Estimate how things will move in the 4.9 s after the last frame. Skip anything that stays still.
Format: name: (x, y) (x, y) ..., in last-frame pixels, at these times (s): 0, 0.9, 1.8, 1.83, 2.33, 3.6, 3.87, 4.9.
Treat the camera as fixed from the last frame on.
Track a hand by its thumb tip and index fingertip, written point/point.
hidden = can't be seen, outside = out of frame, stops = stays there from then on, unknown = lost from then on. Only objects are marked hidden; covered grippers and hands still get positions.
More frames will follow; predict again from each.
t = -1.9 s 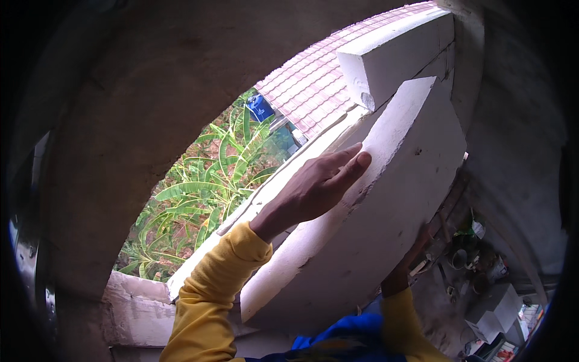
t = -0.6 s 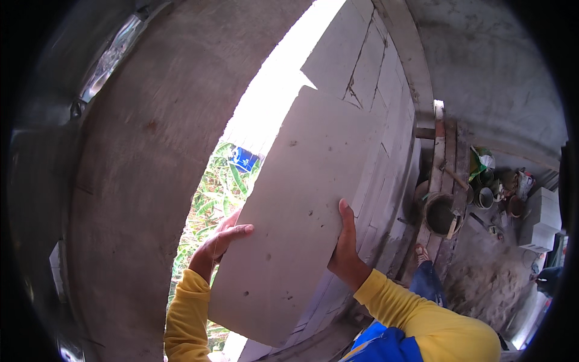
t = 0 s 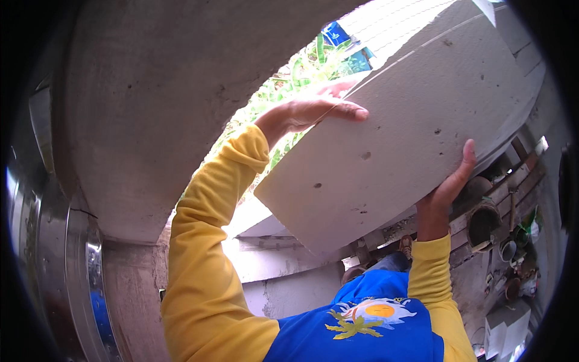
large white concrete block: (412, 127) (368, 100) (365, 84) (365, 83) (374, 87) (377, 99) (379, 104) (310, 64)
left hand: (370, 116)/(353, 86) (330, 94)/(336, 76) (348, 96)/(330, 45) (350, 96)/(332, 45) (369, 93)/(349, 44) (381, 91)/(350, 54) (382, 99)/(360, 41) (394, 67)/(360, 31)
right hand: (472, 145)/(447, 129) (446, 119)/(430, 112) (420, 99)/(426, 118) (420, 99)/(427, 118) (423, 103)/(435, 121) (434, 100)/(446, 106) (434, 104)/(443, 110) (506, 238)/(508, 239)

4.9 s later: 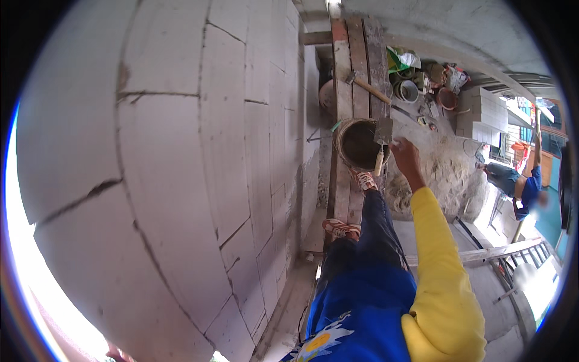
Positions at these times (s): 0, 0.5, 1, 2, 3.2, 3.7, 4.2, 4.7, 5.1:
large white concrete block: (122, 276) (125, 200) (125, 200) (157, 214) (169, 249) (166, 257) (166, 271) (157, 278) (157, 282)
small sledgehammer with wooden handle: (365, 86) (364, 79) (373, 74) (265, 334) outside outside (245, 358) (45, 275) (30, 230)
right hand: (391, 146)/(394, 140) (372, 90)/(377, 84) (388, 90)/(393, 86) (294, 330)/(286, 319) outside/(251, 357) outside/(243, 356) (270, 352)/(258, 342) (101, 325)/(68, 283) unknown

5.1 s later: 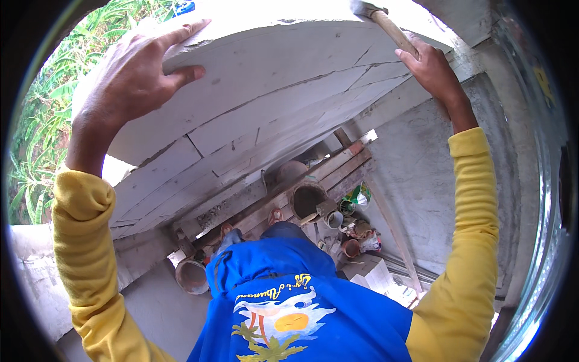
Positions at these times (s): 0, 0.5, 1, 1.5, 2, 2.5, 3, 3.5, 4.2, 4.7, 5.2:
large white concrete block: (235, 72) (238, 65) (230, 70) (230, 70) (232, 72) (243, 72) (241, 76) (226, 83) (220, 78) (216, 69) (220, 78)
small sledgehammer with wooden handle: (385, 23) (376, 17) (384, 22) (390, 83) (314, 167) (153, 222) (128, 203) (167, 212) (218, 177) (316, 102) (324, 105)
left hand: (196, 67)/(205, 19) (193, 67)/(205, 18) (207, 71)/(208, 19) (120, 142)/(93, 119) (94, 145)/(94, 108) (132, 143)/(98, 89) (130, 143)/(104, 90) (127, 144)/(105, 95) (105, 133)/(101, 113) (110, 117)/(106, 107) (120, 120)/(112, 110)
right hand: (397, 45)/(406, 26) (391, 39)/(399, 23) (392, 41)/(399, 24) (373, 114)/(385, 98) (302, 198)/(313, 177) (180, 247)/(173, 215) (141, 230)/(143, 197) (185, 237)/(187, 206) (223, 215)/(238, 178) (313, 101)/(298, 111) (314, 111)/(306, 120)

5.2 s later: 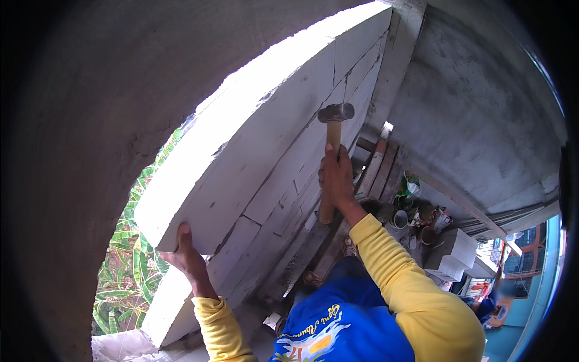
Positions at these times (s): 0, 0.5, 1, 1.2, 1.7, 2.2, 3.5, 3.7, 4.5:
small sledgehammer with wooden handle: (334, 134) (331, 31) (358, 66) (387, 147) (395, 285) (402, 282) (380, 190) stops
square-bladed trowel with wooden handle: (384, 218) (384, 218) (384, 218) (384, 218) (384, 218) (384, 218) (378, 226) (387, 227) (249, 256)
left hand: (183, 224)/(169, 218) (187, 218)/(170, 217) (188, 216)/(173, 214) (179, 222)/(167, 219) (161, 244)/(166, 244) (164, 262)/(148, 259) (349, 294)/(320, 295) (345, 293)/(318, 292) (301, 307)/(293, 310)
right hand: (328, 146)/(327, 155) (346, 49)/(351, 30) (366, 85)/(376, 63) (385, 162)/(397, 149) (390, 291)/(392, 297) (398, 289)/(400, 296) (375, 231)/(379, 237) (377, 235)/(382, 239) (271, 259)/(267, 245)

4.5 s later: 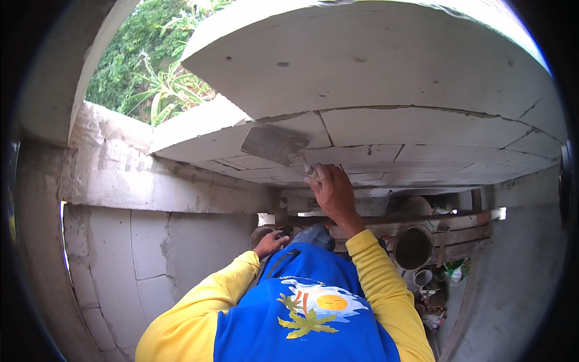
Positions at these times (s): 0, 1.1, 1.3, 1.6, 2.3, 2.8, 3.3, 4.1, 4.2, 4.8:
square-bladed trowel with wooden handle: (297, 157) (466, 139) (502, 151) (509, 180) (469, 154) (504, 148) (425, 170) (412, 270) (413, 269) (415, 264)
left hand: (288, 238)/(281, 232) (303, 271)/(300, 268) (302, 266)/(298, 263) (297, 257)/(298, 253) (273, 236)/(276, 232) (287, 242)/(284, 236) (298, 258)/(292, 256) (313, 283)/(300, 274) (315, 283)/(301, 273) (316, 277)/(300, 268)
right hand: (309, 180)/(318, 166) (474, 161)/(477, 151) (503, 170)/(505, 164) (501, 191)/(498, 192) (460, 168)/(455, 168) (496, 158)/(488, 158) (423, 198)/(428, 192) (403, 274)/(409, 280) (405, 272)/(410, 278) (410, 265)/(413, 267)

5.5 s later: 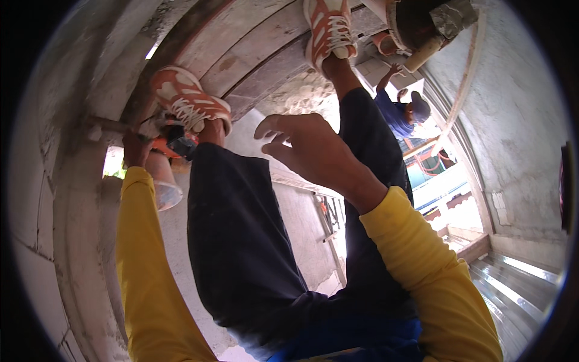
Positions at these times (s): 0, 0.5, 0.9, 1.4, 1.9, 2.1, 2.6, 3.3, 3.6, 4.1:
left hand: (154, 139)/(133, 125) (153, 138)/(140, 127) (141, 124)/(129, 120) outside unknown
right hand: (268, 143)/(270, 133) (261, 138)/(266, 120) (271, 135)/(274, 117) outside unknown

